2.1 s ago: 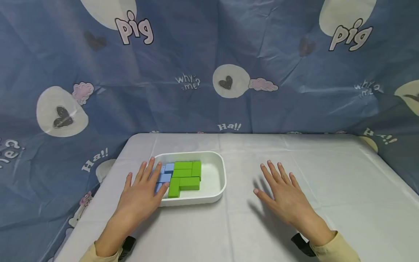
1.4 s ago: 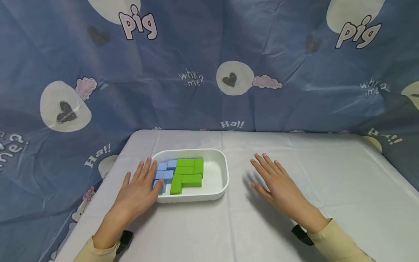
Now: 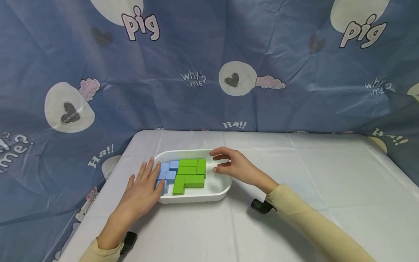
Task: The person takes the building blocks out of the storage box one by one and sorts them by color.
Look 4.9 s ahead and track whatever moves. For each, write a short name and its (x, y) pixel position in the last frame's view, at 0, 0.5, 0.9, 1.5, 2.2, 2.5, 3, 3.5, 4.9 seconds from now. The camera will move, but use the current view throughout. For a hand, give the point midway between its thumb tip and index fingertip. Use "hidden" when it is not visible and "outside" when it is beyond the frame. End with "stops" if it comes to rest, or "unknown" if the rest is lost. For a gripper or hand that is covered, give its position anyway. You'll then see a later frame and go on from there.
green rectangular block: (201, 167) (201, 167) (201, 167) (200, 171) (199, 179) (200, 179) (201, 177) (194, 177) (218, 147)
green rectangular block: (194, 181) (194, 181) (194, 181) (194, 186) (193, 191) (193, 191) (193, 191) (188, 191) (189, 191)
right hand: (207, 162) (198, 162) (198, 162) (198, 166) (198, 173) (198, 173) (199, 173) (197, 175) (221, 151)

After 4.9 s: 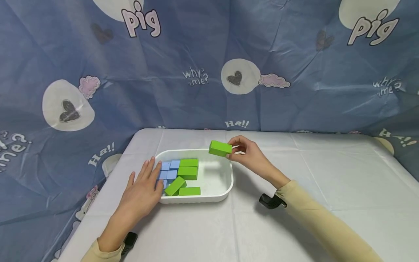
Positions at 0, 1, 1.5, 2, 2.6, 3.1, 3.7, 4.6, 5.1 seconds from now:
green rectangular block: (220, 148) (245, 161) stops
right hand: (223, 151) (248, 160) (247, 163) (251, 161) (246, 152) (233, 151) (207, 164) (190, 190) (188, 192)

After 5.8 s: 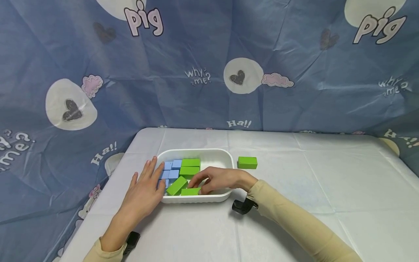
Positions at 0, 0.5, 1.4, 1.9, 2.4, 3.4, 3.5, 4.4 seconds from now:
green rectangular block: (190, 191) (190, 190) (198, 170) (212, 157) (230, 149) (264, 152) (266, 153) (270, 159)
right hand: (190, 191) (189, 187) (198, 166) (213, 155) (231, 147) (264, 150) (266, 151) (269, 156)

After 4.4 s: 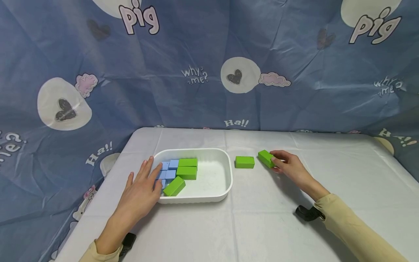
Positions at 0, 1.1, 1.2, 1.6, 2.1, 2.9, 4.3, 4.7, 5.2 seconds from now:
right hand: (267, 156) (270, 160) (270, 159) (271, 156) (264, 153) (232, 160) (181, 185) (177, 184) (174, 188)

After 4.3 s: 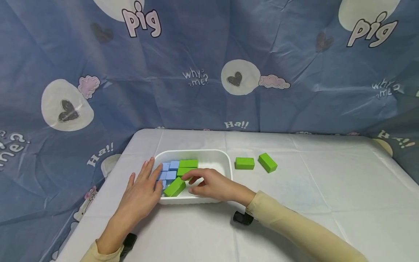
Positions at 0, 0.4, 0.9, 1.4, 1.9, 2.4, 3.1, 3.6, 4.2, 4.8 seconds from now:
green rectangular block: (175, 187) (175, 187) (173, 190) (173, 191) (174, 187) (175, 187) (176, 184) (185, 179) (200, 169) (225, 156)
right hand: (182, 185) (178, 184) (174, 189) (175, 192) (174, 187) (175, 186) (178, 180) (188, 179) (204, 170) (228, 158)

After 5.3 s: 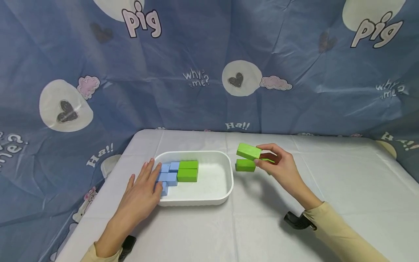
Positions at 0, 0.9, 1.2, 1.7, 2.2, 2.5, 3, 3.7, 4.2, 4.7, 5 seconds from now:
green rectangular block: (249, 151) (280, 151) (287, 156) (289, 162) (289, 165) stops
right hand: (251, 155) (281, 154) (288, 157) (290, 162) (291, 166) (290, 169) (294, 168) (285, 161) (268, 158) (251, 158) (240, 160)

